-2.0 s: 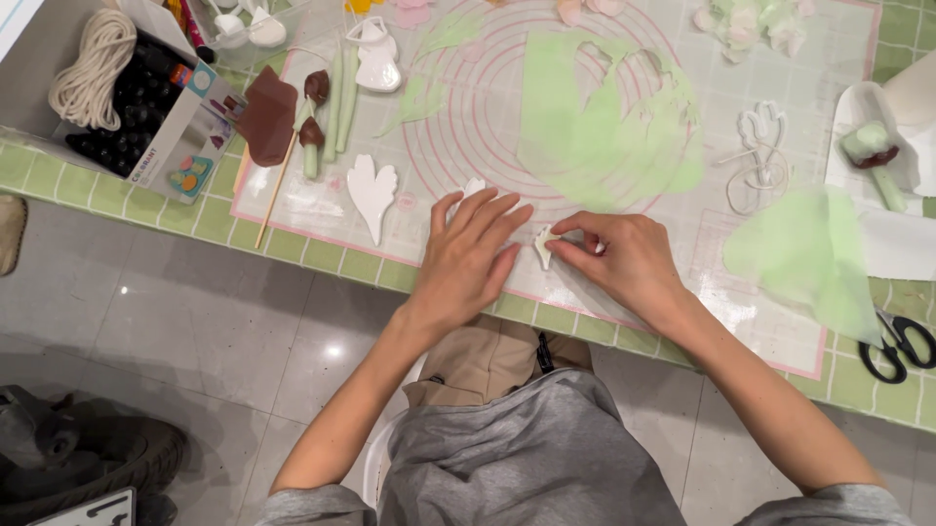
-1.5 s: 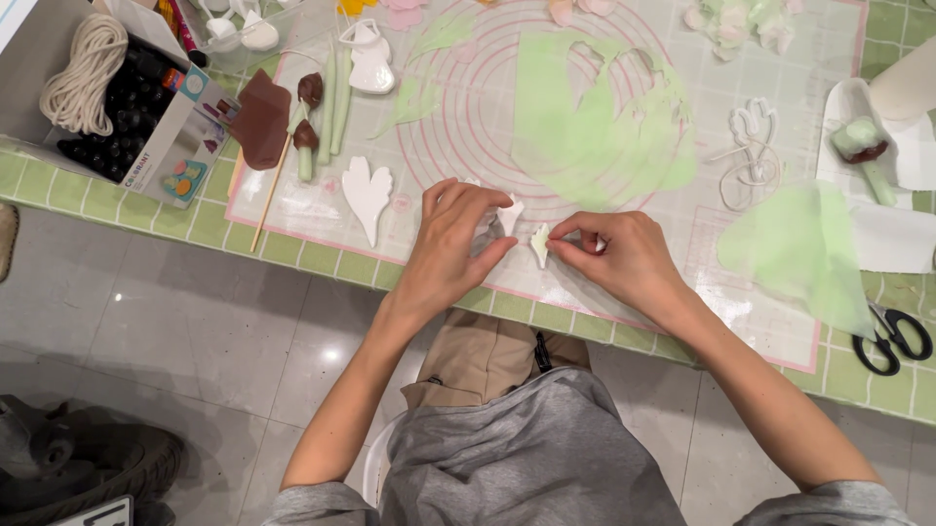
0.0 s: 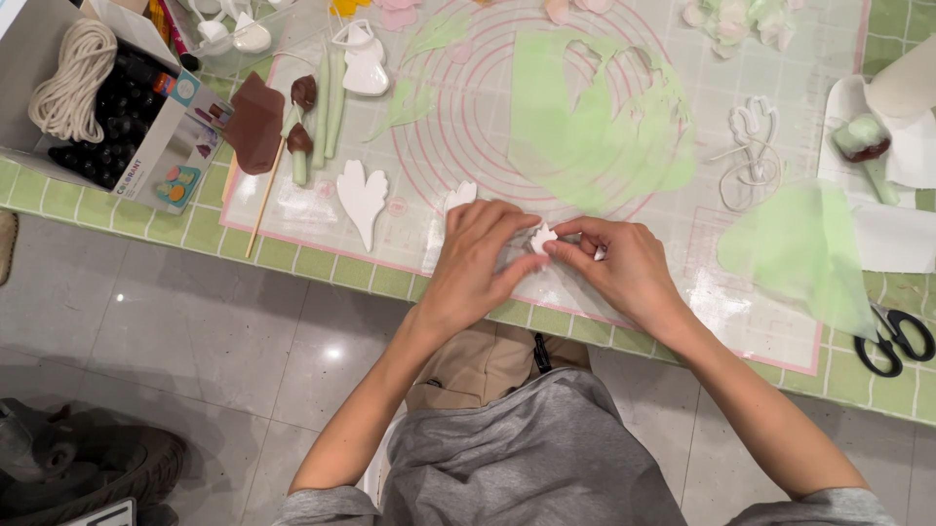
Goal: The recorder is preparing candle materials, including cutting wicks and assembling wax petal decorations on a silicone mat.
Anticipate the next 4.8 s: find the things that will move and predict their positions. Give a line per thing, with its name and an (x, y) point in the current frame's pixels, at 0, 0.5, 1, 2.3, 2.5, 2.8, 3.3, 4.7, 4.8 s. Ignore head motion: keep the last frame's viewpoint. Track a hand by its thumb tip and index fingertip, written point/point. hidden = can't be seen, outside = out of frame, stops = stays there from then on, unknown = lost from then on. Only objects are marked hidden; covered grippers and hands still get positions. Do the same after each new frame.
small white petal mold half: (543, 245) (542, 249) (551, 268) (584, 269) (561, 244) (547, 202) (543, 185) (564, 198) (575, 196)
small white petal mold half: (543, 238) (542, 240) (550, 257) (571, 267) (550, 247) (540, 206) (534, 186) (533, 183) (513, 203)
small white petal cutter: (600, 253) (591, 252) (608, 281) (632, 300) (614, 268) (603, 209) (595, 189) (618, 207) (625, 207)
left hand: (542, 267)/(534, 220) (538, 255)/(530, 237) (541, 277)/(518, 246) (565, 292)/(559, 268) (550, 260)/(546, 249) (541, 204)/(540, 200) (531, 197)/(529, 190) (524, 213)/(530, 185) (514, 228)/(510, 197)
right hand: (550, 251)/(558, 235) (549, 253)/(554, 231) (558, 277)/(554, 250) (582, 280)/(594, 265) (562, 252)/(571, 248) (555, 194)/(564, 201) (551, 179)/(561, 188) (577, 190)/(558, 170) (590, 190)/(566, 163)

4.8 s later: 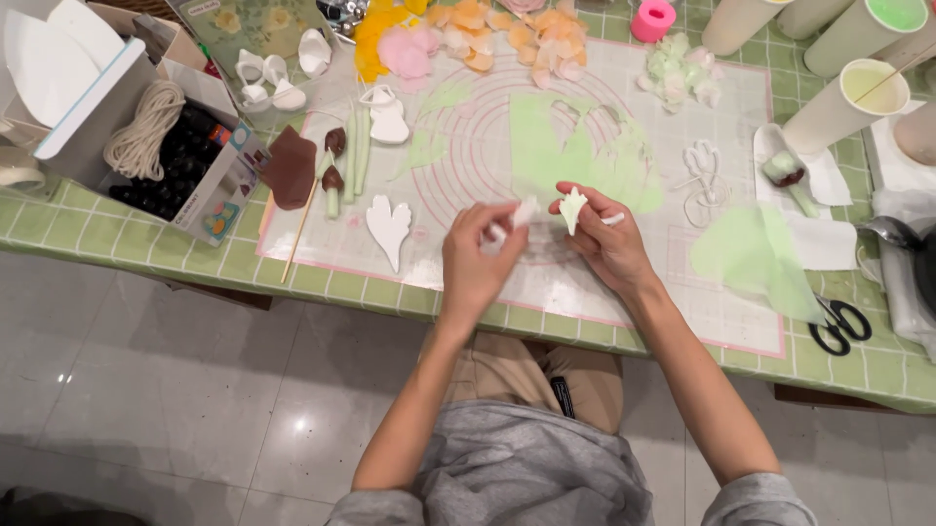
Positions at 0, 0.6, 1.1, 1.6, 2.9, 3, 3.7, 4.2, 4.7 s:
small white petal mold half: (572, 210) (597, 254) (562, 268) (562, 260) stops
small white petal mold half: (524, 213) (527, 233) (529, 249) stops
small white petal cutter: (613, 219) (637, 242) (610, 262) (609, 232) (662, 258) (698, 257) (667, 248) (646, 242) (599, 212)
small pale green wax petal: (572, 207) (594, 240) hidden hidden (481, 119) stops
left hand: (526, 233)/(521, 208) (587, 226)/(602, 205) (473, 135)/(470, 130) (490, 97)/(492, 90) (656, 248)/(659, 220) (668, 235)/(660, 213) (555, 225)/(560, 224) (556, 258)/(571, 225) (585, 216)/(582, 206)
right hand: (584, 205)/(562, 186) (608, 242)/(601, 241) (572, 267)/(568, 256) (591, 249)/(579, 227) (658, 278)/(638, 270) (682, 283)/(649, 249) (698, 212)/(686, 210) (638, 251)/(631, 232) (590, 225)/(598, 188)

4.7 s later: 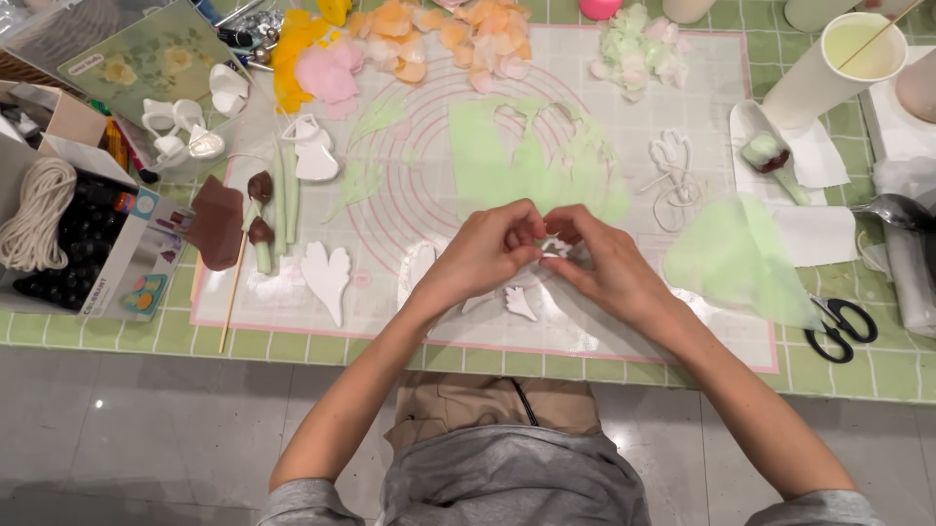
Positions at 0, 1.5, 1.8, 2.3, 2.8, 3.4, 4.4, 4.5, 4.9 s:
small white petal cutter: (554, 247) (590, 177) (591, 182) (593, 188) (590, 185) (589, 184) hidden hidden hidden
left hand: (540, 253)/(535, 242) (593, 201)/(582, 171) (587, 202)/(588, 172) (570, 199)/(585, 186) (569, 195)/(578, 190) (574, 196)/(583, 178) (575, 187)/(575, 178) (582, 186)/(575, 180) (582, 192)/(575, 181)
right hand: (546, 263)/(550, 220) (600, 193)/(598, 163) (597, 201)/(598, 169) (594, 206)/(597, 182) (590, 204)/(591, 185) (591, 202)/(591, 184) (603, 205)/(595, 191) stops

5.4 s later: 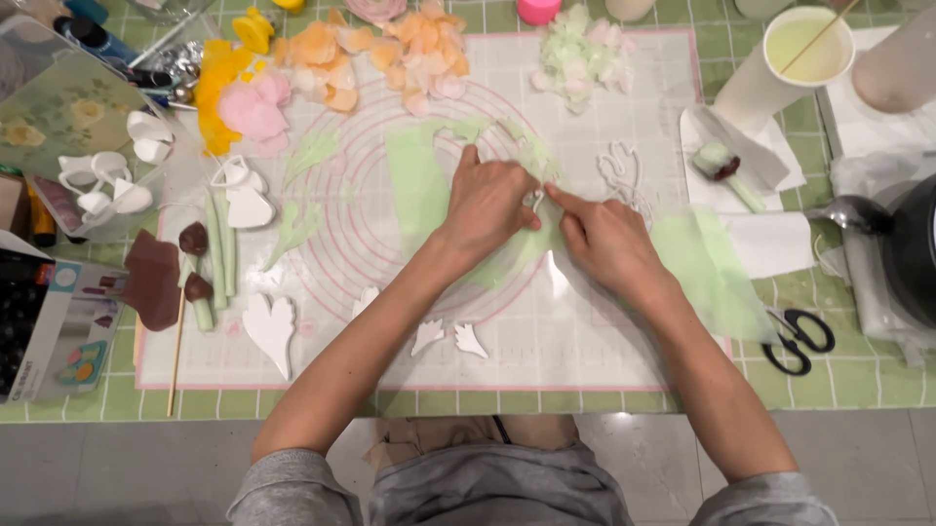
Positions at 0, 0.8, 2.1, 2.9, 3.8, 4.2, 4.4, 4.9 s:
small white petal cutter: (537, 199) (541, 196) (550, 183) (547, 186) (548, 181) (555, 180) (559, 173) (526, 136)
left hand: (537, 229)/(530, 204) (533, 225)/(540, 180) (513, 180)/(528, 139) (540, 174)/(532, 136) (536, 163)/(520, 125) (522, 149)/(515, 144) (537, 188)/(543, 169) (509, 142)/(506, 122)
right hand: (570, 219)/(548, 189) (567, 216)/(550, 188) (538, 194)/(548, 204) (536, 204)/(551, 210) (540, 198)/(549, 203) (566, 180)/(556, 193) (576, 171)/(562, 179) (540, 141)/(521, 147)

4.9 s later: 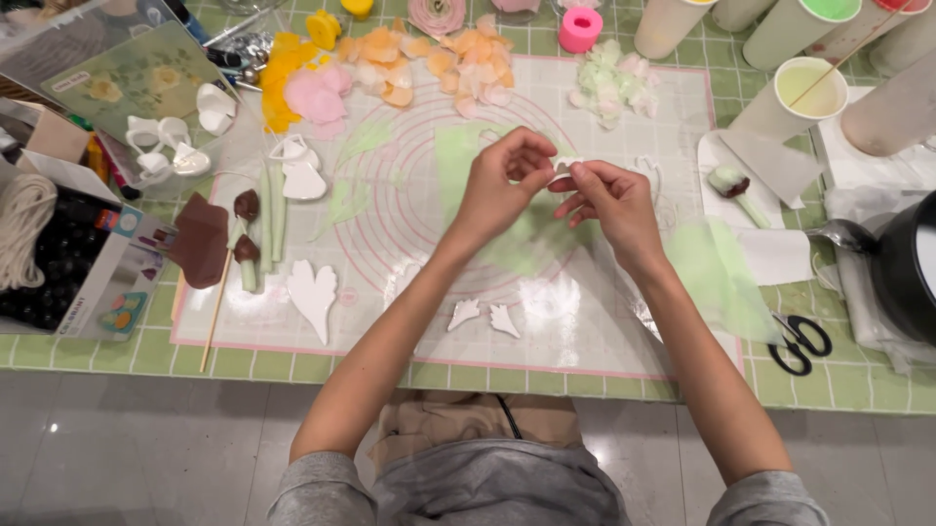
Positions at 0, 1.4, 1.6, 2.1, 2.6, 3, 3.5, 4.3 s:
small white petal cutter: (566, 165) (572, 193) (573, 192) (571, 190) (578, 193) (562, 210) (556, 216) (556, 266)
left hand: (550, 169)/(549, 153) (552, 208)/(560, 189) (552, 208)/(561, 190) (549, 205)/(553, 190) (550, 208)/(543, 201) (548, 218)/(547, 229) (542, 216)/(534, 238) (541, 261)/(539, 276)
right hand: (579, 168)/(560, 174) (585, 199)/(573, 214) (589, 197)/(579, 218) (573, 202)/(570, 210) (565, 208)/(573, 203) (558, 230)/(561, 215) (562, 230)/(564, 222) (567, 270)/(556, 243)

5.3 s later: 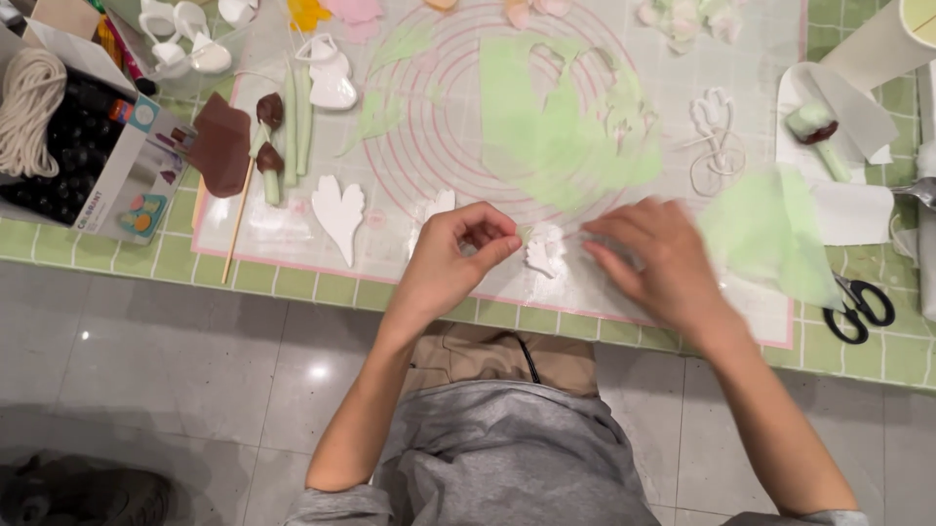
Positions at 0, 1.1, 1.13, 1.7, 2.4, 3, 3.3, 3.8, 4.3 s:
small white petal mold half: (538, 257) (552, 221) (552, 220) (552, 219) (551, 217) (559, 205) stops
small white petal mold half: (502, 243) (502, 243) (502, 243) (502, 243) (502, 243) (502, 243) (502, 243) (502, 243) (522, 214)
small pale green wax petal: (532, 237) (547, 215) (547, 217) (551, 219) (550, 215) (556, 207) stops
left hand: (517, 244)/(512, 241) (538, 230)/(530, 226) (538, 231)/(531, 227) (548, 240)/(547, 225) (548, 233)/(544, 222) (535, 230)/(533, 217) (542, 229)/(540, 223) (511, 222)/(502, 211) (521, 235)/(516, 202)
right hand: (592, 249)/(590, 228) (557, 229)/(543, 205) (562, 226)/(545, 202) (578, 216)/(547, 202) (580, 210)/(543, 203) (578, 201)/(557, 184) stops

